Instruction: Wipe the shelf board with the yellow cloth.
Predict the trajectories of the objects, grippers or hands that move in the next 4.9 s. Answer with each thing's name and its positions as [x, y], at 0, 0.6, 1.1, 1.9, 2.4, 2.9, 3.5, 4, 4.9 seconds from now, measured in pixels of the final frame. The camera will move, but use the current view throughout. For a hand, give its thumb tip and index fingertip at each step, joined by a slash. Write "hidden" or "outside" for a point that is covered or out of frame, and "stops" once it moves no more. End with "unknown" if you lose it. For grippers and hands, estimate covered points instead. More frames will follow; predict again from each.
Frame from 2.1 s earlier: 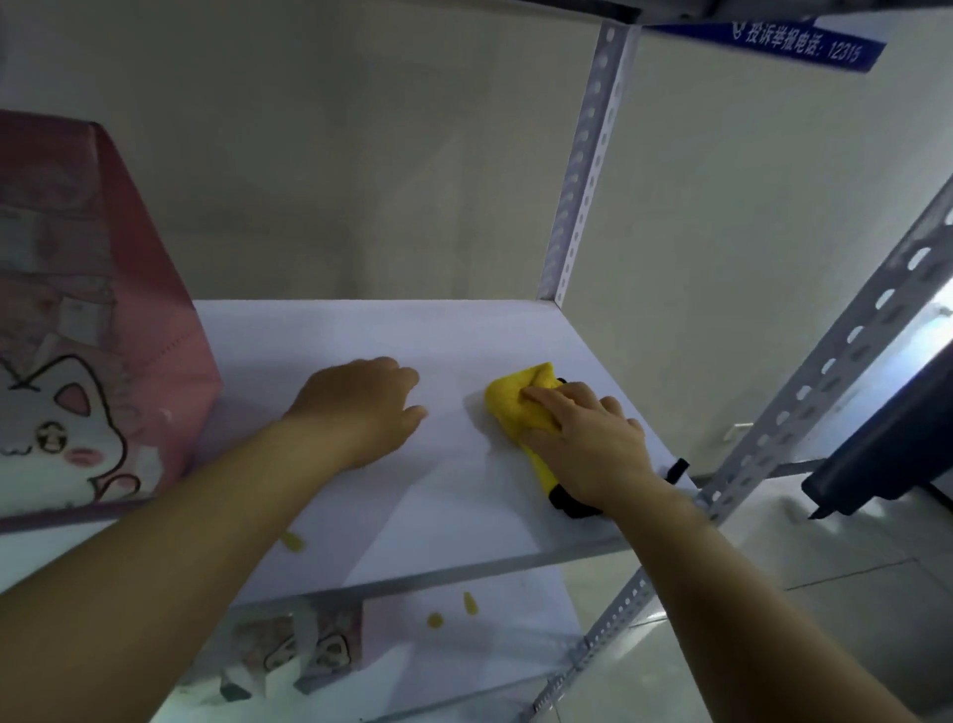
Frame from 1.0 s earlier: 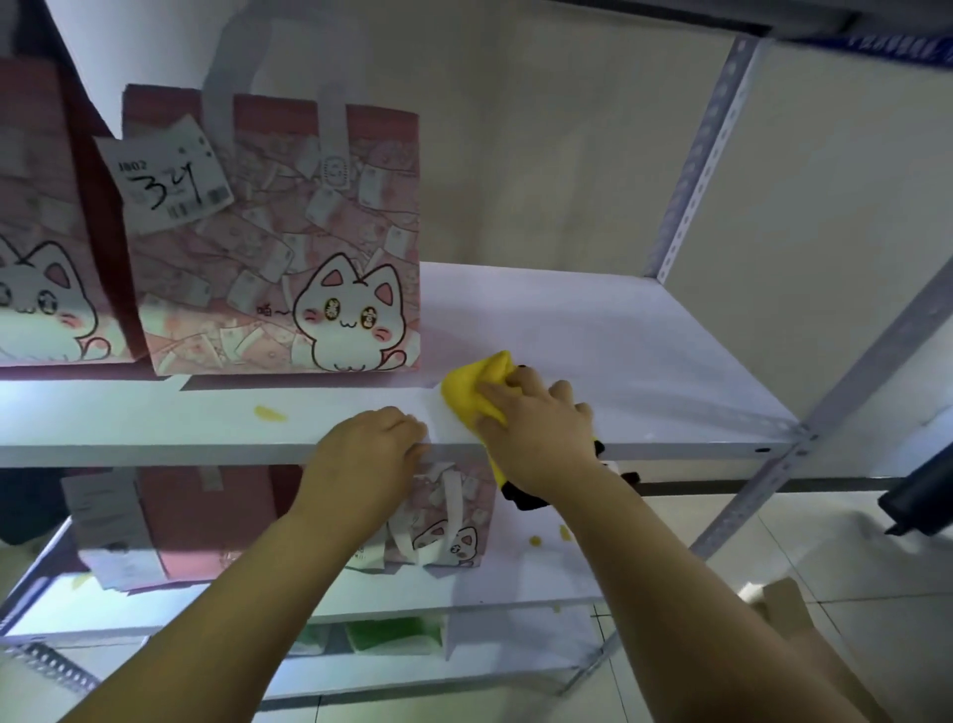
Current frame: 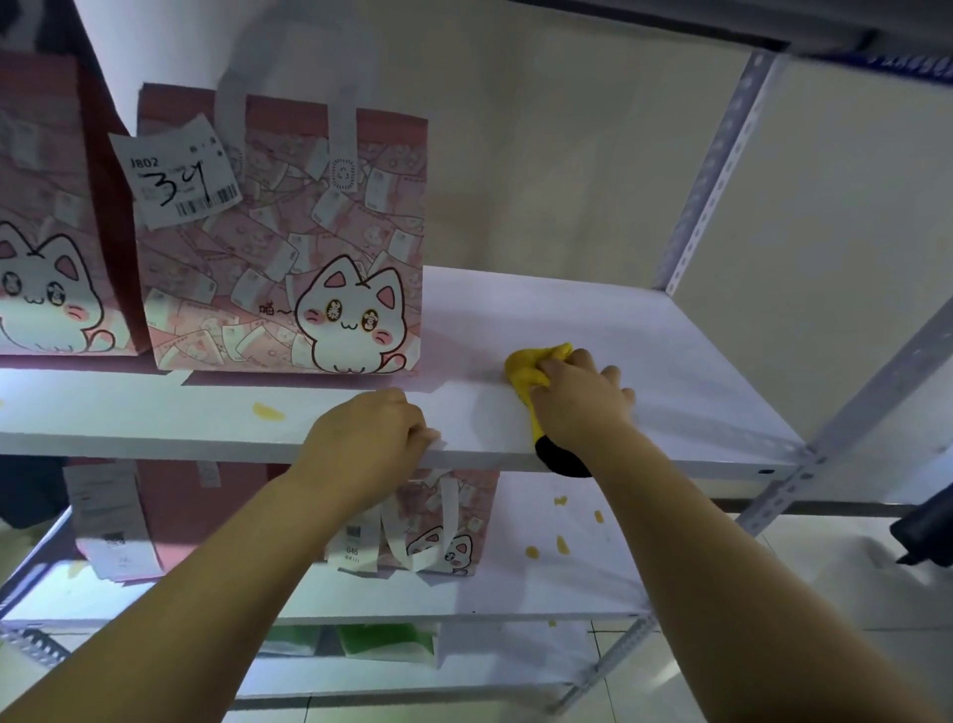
yellow cloth with black trim: [539, 391] [571, 394] stops
pink cat bag with handwritten number label: [283, 239] [283, 239] [337, 254] [521, 240] [515, 230] stops
pink cat bag with printed barcode label: [57, 209] [57, 209] [57, 209] [57, 209] [57, 209] [57, 209] outside outside [236, 190]
left hand: [435, 419]/[421, 429] [293, 324]/[284, 292] [208, 294]/[184, 290] [429, 258]/[416, 235] [417, 267]/[392, 241] [202, 346]/[188, 338] outside outside [167, 254]/[153, 214]
right hand: [546, 383]/[543, 373] [407, 304]/[428, 265] [439, 270]/[441, 261] [605, 277]/[605, 261] [575, 239]/[578, 233] [365, 301]/[371, 294] [82, 277]/[108, 252] [155, 250]/[162, 242] [353, 246]/[364, 241]

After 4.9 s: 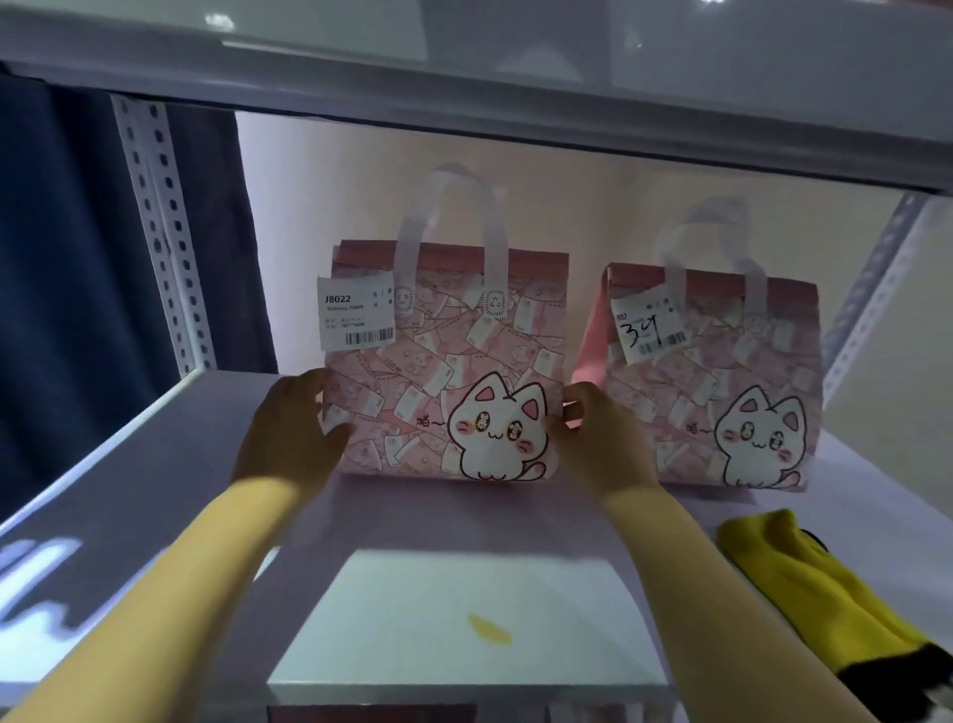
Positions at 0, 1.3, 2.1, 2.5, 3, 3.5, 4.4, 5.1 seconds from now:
yellow cloth with black trim: [826, 604] [784, 573] [594, 612] [425, 616] [407, 616] [466, 595] outside [1, 645]
left hand: [349, 422]/[335, 378] [683, 583]/[654, 543] [402, 647]/[371, 602] [363, 675]/[336, 643] [364, 674]/[330, 654] [354, 674]/[335, 645] outside outside
right hand: [549, 409]/[554, 400] [769, 574]/[773, 531] [591, 602]/[587, 553] [417, 622]/[418, 569] [411, 624]/[414, 574] [467, 603]/[476, 559] [27, 655]/[34, 605] [45, 631]/[72, 582]

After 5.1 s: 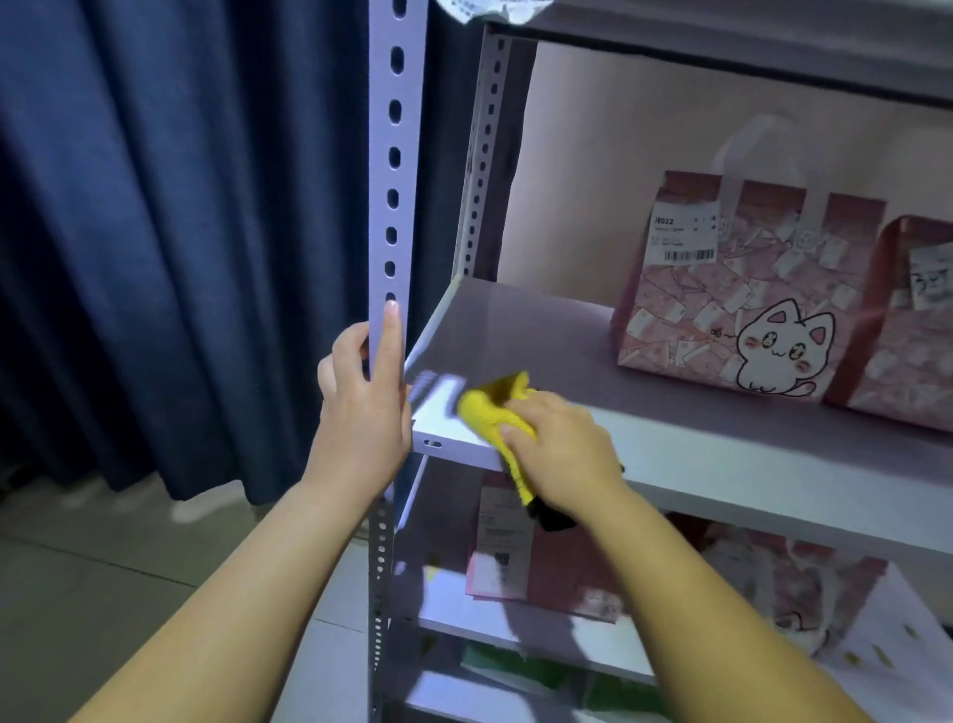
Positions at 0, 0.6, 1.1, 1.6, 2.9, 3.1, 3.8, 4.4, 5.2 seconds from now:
yellow cloth with black trim: [499, 420] [467, 417] [664, 477] outside outside outside outside [946, 701] [947, 652]
left hand: [394, 396]/[388, 310] [397, 397]/[390, 309] [459, 443]/[449, 384] [864, 586]/[848, 526] outside/[927, 717] outside/[892, 705] [854, 713]/[835, 693] [850, 709]/[841, 694] [861, 704]/[846, 694]
right hand: [507, 421]/[498, 398] [469, 419]/[465, 395] [637, 462]/[628, 434] outside outside outside [911, 714]/[881, 677] [912, 698]/[884, 658] [931, 656]/[923, 629]

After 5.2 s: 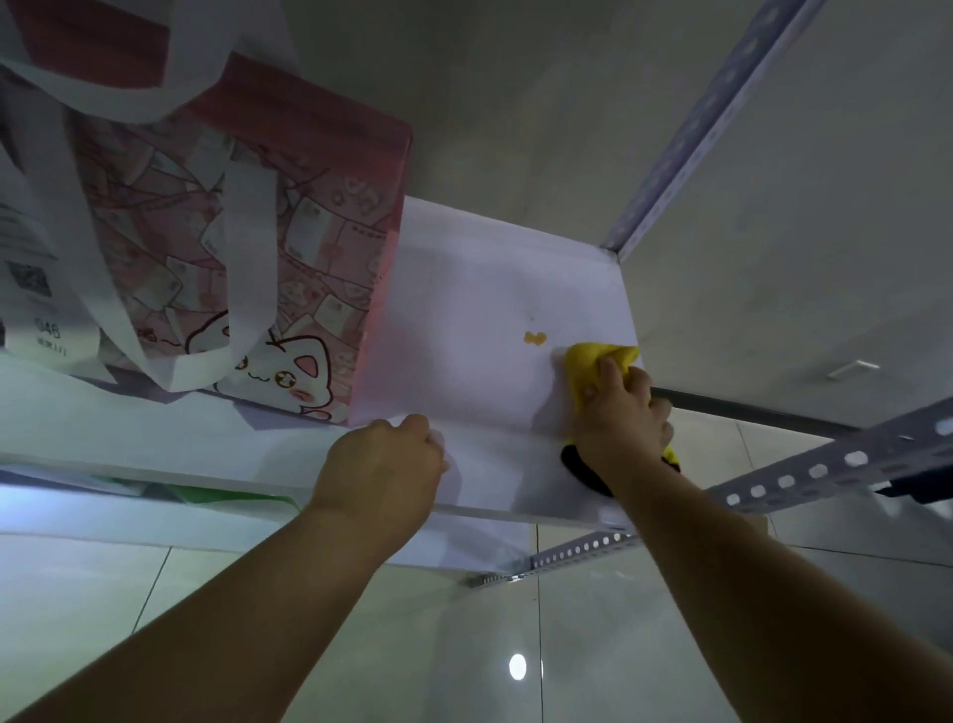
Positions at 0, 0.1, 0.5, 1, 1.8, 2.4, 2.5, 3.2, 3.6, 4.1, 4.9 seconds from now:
yellow cloth with black trim: [596, 380] [600, 359] [500, 390] [482, 342] [588, 410] [499, 422] [502, 423] [571, 456] stops
pink cat bag with long receipt: [201, 231] [201, 231] [201, 231] [201, 231] [201, 231] [201, 231] [201, 231] [263, 227] [386, 229] [406, 229] [406, 229]
left hand: [433, 461]/[420, 450] [401, 503]/[401, 488] [461, 444]/[429, 428] [433, 503]/[415, 484] [447, 464]/[440, 413] [378, 515]/[385, 478] [340, 506]/[346, 474] [85, 362]/outside [229, 332]/[178, 249] [218, 383]/[179, 302] outside
right hand: [599, 395]/[606, 363] [600, 370]/[604, 339] [515, 416]/[496, 368] [495, 366]/[480, 312] [590, 454]/[603, 398] [492, 439]/[498, 394] [465, 425]/[464, 382] [381, 325]/[384, 321] [460, 336]/[486, 285] [396, 361]/[422, 310] outside/[31, 267]

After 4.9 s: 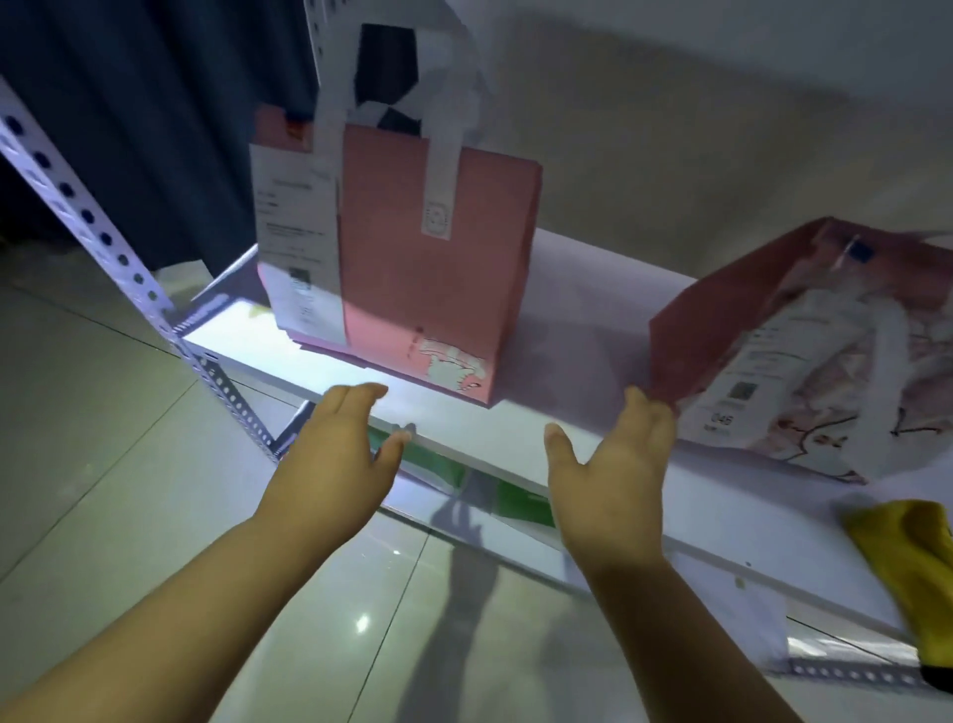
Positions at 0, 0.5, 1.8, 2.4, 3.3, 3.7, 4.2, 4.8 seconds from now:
yellow cloth with black trim: [911, 574] [911, 574] [911, 574] [840, 535] [546, 508] [377, 426] [324, 327] [316, 338]
plain pink bag with receipt: [395, 253] [420, 258] [511, 275] stops
left hand: [405, 423]/[386, 373] [321, 311]/[277, 272] [609, 499]/[600, 453] [806, 601]/[789, 567] [427, 574]/[425, 548] [239, 474]/[243, 454] [140, 296]/[50, 242] [114, 271]/[96, 236]
right hand: [554, 422]/[631, 379] [441, 356]/[497, 309] [708, 522]/[703, 498] [891, 585]/[928, 521] [541, 550]/[549, 475] [334, 442]/[342, 372] [287, 320]/[303, 270] [264, 325]/[259, 296]

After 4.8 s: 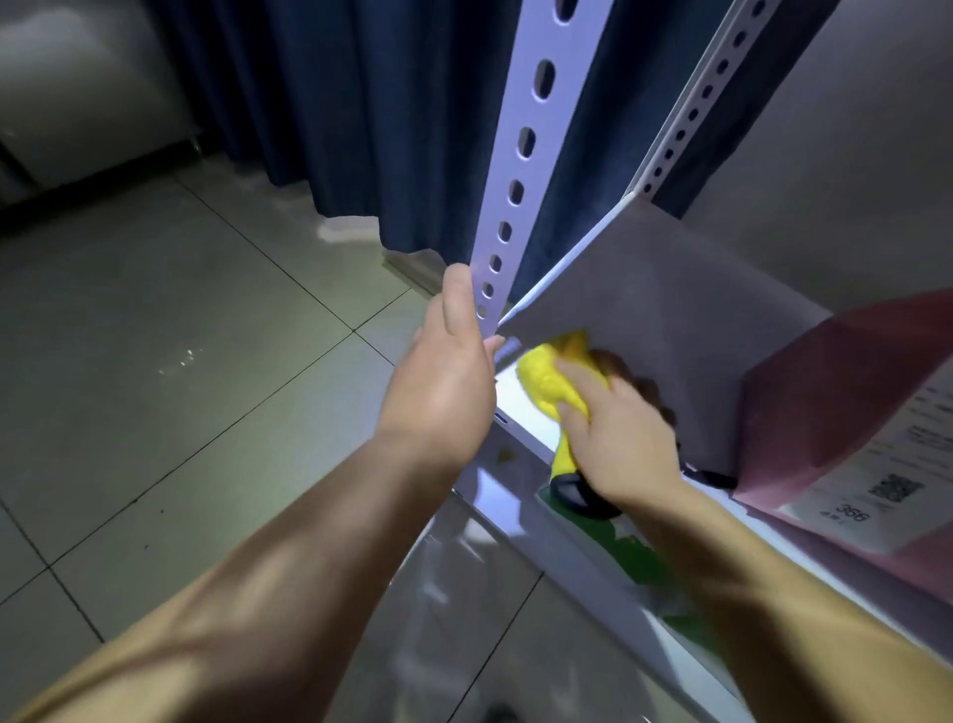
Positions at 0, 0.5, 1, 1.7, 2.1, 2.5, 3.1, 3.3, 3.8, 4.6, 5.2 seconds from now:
yellow cloth with black trim: [558, 391] [591, 394] [553, 438] outside outside outside outside outside outside outside outside
left hand: [489, 333]/[479, 284] [490, 332]/[475, 288] [484, 400]/[473, 325] outside/[646, 689] outside outside outside outside outside outside outside/[834, 714]
right hand: [566, 399]/[562, 358] [593, 400]/[603, 361] [548, 461]/[546, 404] outside outside outside outside outside outside outside outside

